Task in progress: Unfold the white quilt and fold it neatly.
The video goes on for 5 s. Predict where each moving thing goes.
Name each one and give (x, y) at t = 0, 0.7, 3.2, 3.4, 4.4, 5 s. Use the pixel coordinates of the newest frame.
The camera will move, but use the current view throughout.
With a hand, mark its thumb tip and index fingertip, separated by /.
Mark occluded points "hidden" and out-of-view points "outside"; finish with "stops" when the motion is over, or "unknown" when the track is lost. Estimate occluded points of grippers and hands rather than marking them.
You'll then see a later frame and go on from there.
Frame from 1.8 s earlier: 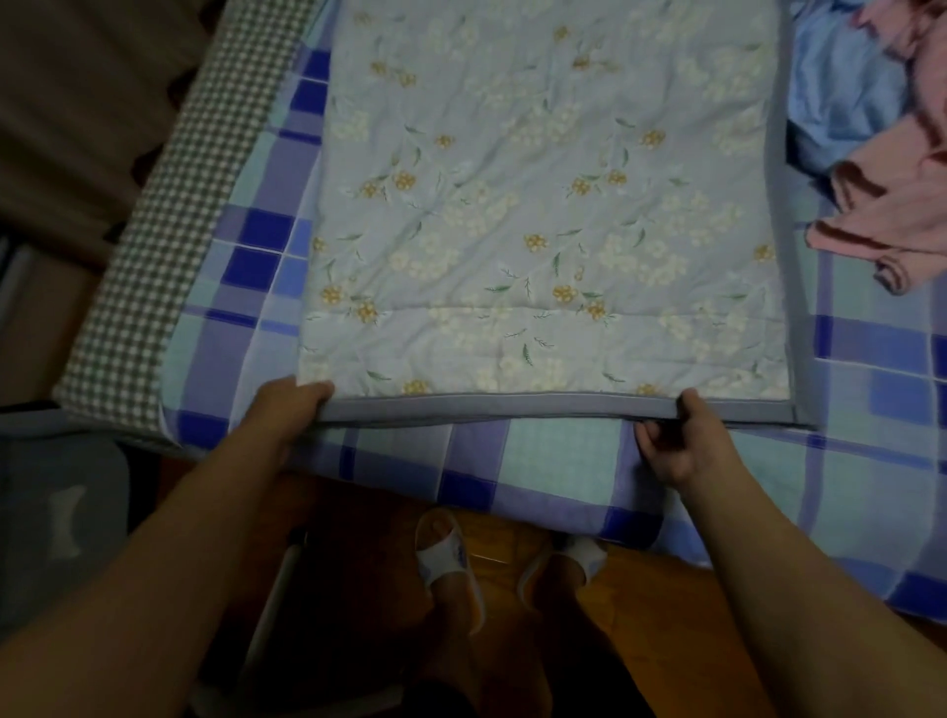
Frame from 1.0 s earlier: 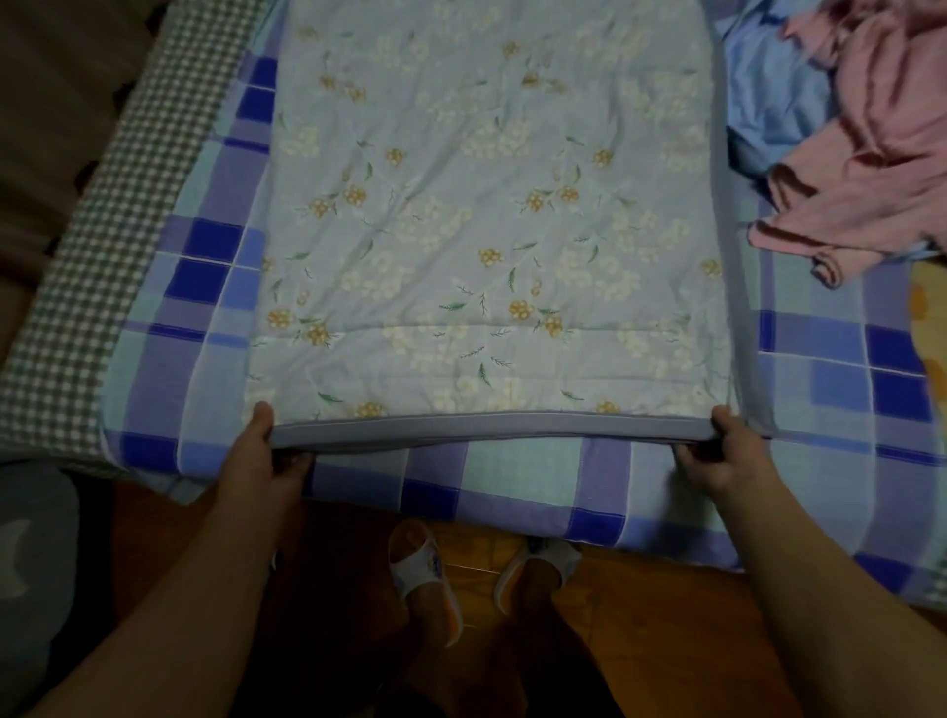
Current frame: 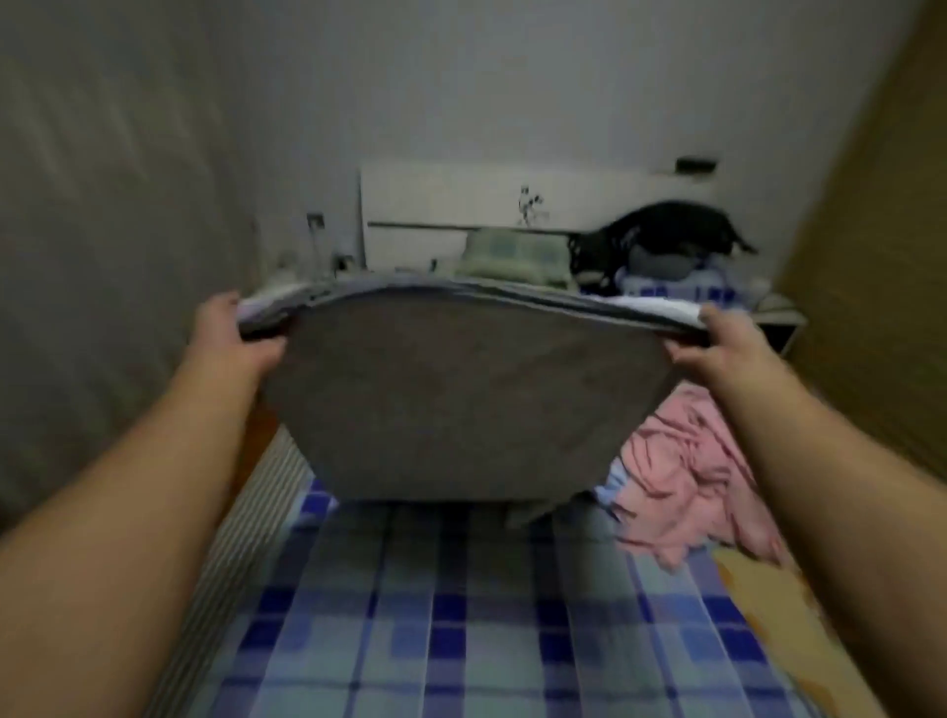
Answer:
white floral quilt: (473, 388) (399, 478) (435, 639) (439, 661) (432, 630) (429, 611)
left hand: (268, 308)/(279, 312) (149, 591)/(156, 591) unknown
right hand: (680, 313)/(668, 315) (632, 549)/(625, 555) (565, 670)/(589, 699) (573, 670)/(599, 684) (490, 537)/(502, 542) (436, 541)/(433, 527)

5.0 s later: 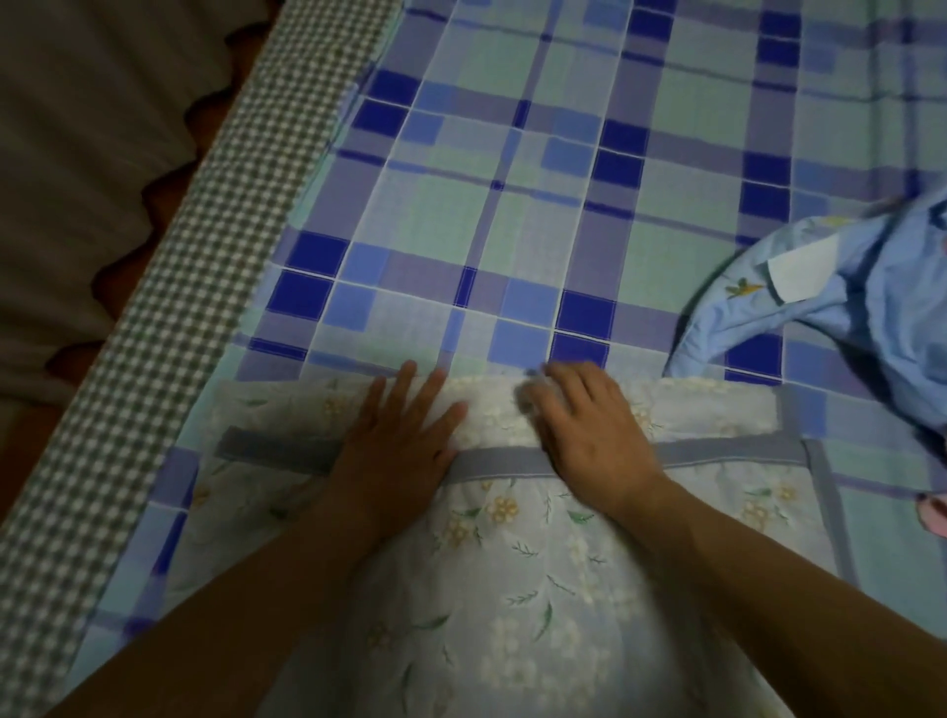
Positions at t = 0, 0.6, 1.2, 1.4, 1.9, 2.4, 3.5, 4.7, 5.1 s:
white floral quilt: (511, 570) (517, 577) (510, 579) (516, 584) (501, 566) (504, 568) (511, 585) (494, 629) (495, 600)
left hand: (454, 451)/(461, 399) (417, 426)/(410, 409) (430, 465)/(413, 452) (372, 434)/(340, 461) (329, 378)/(310, 399) (536, 481)/(544, 426) (334, 470)/(298, 424) (210, 664)/(177, 615) (208, 662)/(179, 610)
right hand: (539, 420)/(535, 383) (589, 428)/(593, 392) (614, 436)/(627, 443) (683, 427)/(711, 464) (679, 370)/(705, 390) (608, 424)/(621, 382) (486, 452)/(500, 398) (453, 679)/(473, 617) (337, 511)/(349, 495)

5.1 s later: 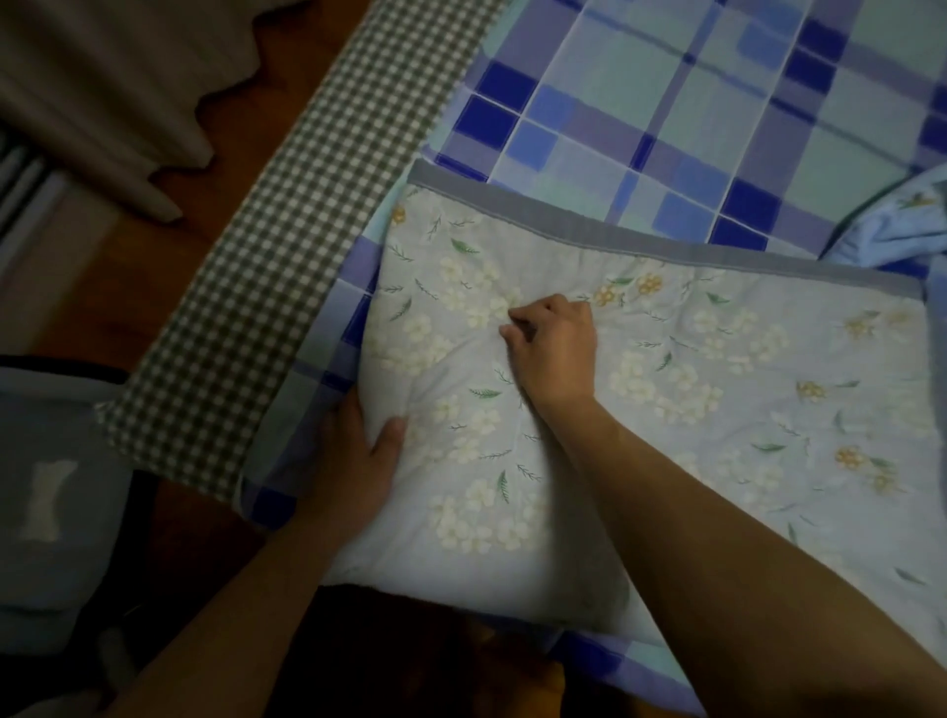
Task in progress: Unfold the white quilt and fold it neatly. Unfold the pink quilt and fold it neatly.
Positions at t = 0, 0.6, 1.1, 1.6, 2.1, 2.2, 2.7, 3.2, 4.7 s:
white floral quilt: (644, 422) (630, 421) (665, 404) (706, 421) (709, 458) (720, 465) (854, 23) (591, 123) (591, 123)
left hand: (398, 412)/(360, 374) (388, 424)/(386, 406) (631, 422)/(631, 382) outside (813, 498)/(699, 457) (870, 553)/(735, 499) unknown
right hand: (507, 324)/(513, 316) (712, 454)/(693, 472) (685, 456)/(674, 474) outside (938, 513)/(946, 526) outside/(938, 562) unknown

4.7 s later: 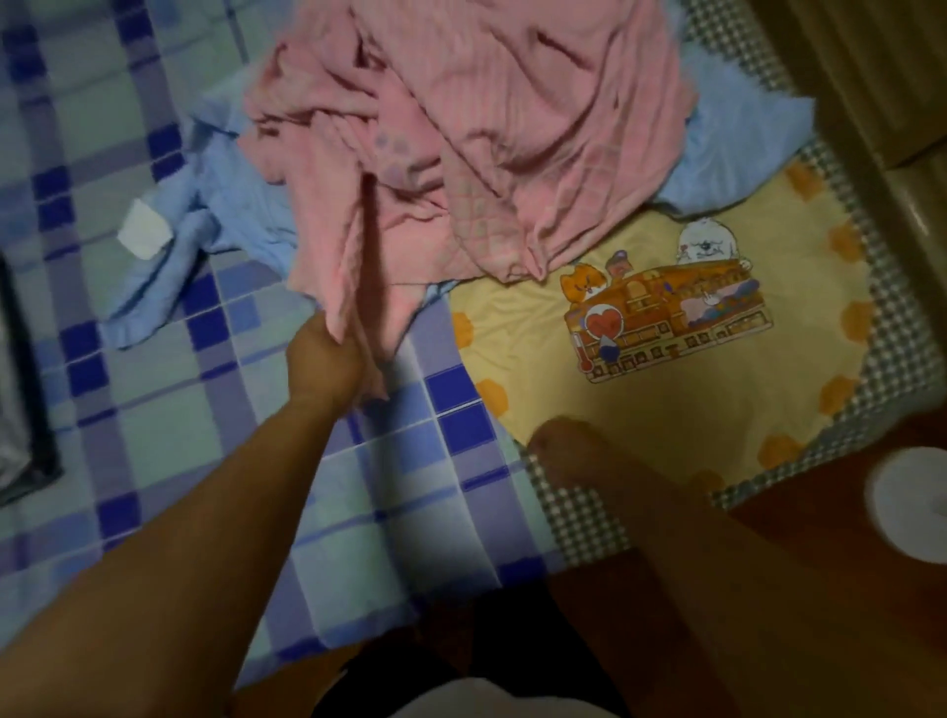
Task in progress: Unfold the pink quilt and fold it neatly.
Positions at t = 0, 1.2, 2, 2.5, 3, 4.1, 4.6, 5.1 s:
pink quilt: (466, 141) outside outside outside outside outside outside outside
left hand: (371, 335)/(353, 338) outside outside unknown
right hand: (541, 463)/(536, 452) outside outside outside/(437, 663) outside outside unknown

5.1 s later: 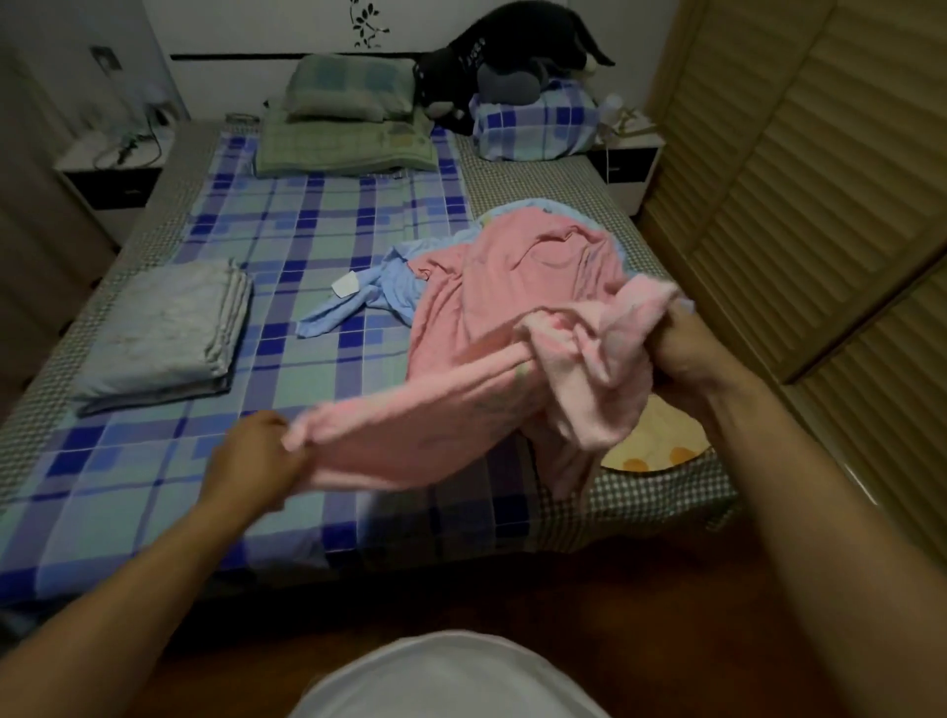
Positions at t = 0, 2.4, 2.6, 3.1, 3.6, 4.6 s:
pink quilt: (518, 348) (368, 253) (387, 331) (382, 372) (317, 90) (412, 310)
left hand: (317, 436)/(289, 458) (61, 368)/(69, 369) (126, 505)/(128, 478) (215, 603)/(194, 601) outside (79, 533)/(87, 508)
right hand: (602, 317)/(600, 301) (609, 339)/(599, 332) (592, 410)/(585, 400) (539, 544)/(557, 540) outside (644, 450)/(651, 428)

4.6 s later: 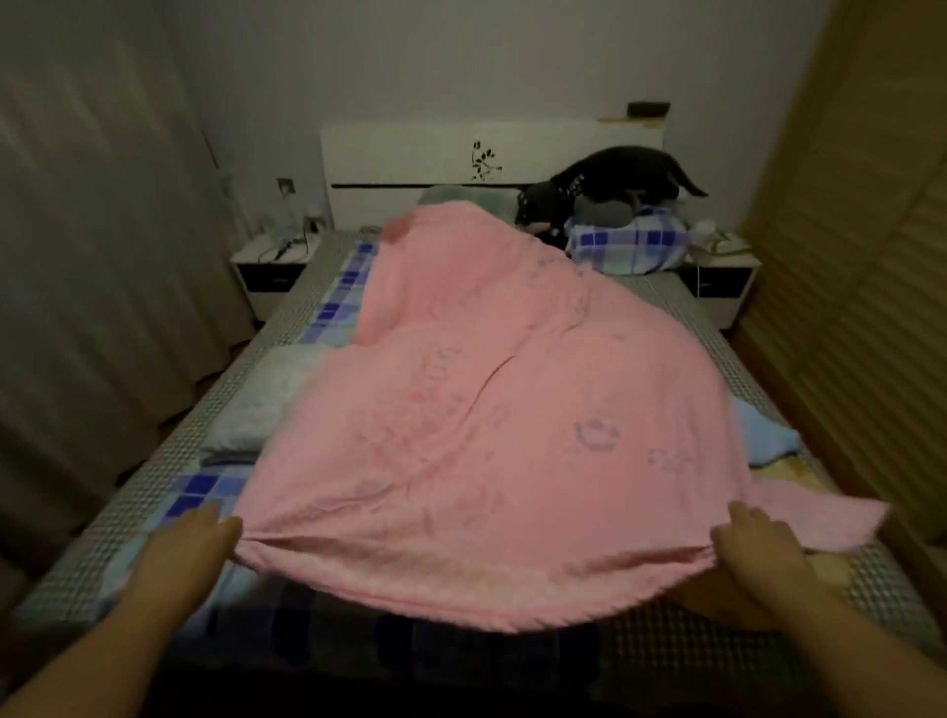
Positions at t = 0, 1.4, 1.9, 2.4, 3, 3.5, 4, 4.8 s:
pink quilt: (503, 415) (499, 462) (507, 457) (528, 447) (537, 452) (533, 462) stops
left hand: (195, 579)/(206, 556) (235, 706)/(222, 708) (299, 676)/(283, 633) (381, 698)/(375, 659) outside/(356, 699) (391, 660)/(378, 671) (367, 674)/(356, 675) (374, 667)/(367, 656)
right hand: (740, 601)/(748, 576) outside/(741, 707) (723, 657)/(730, 635) (671, 697)/(651, 653) outside/(693, 683) (699, 624)/(678, 612) (731, 664)/(735, 650) (694, 622)/(727, 614)

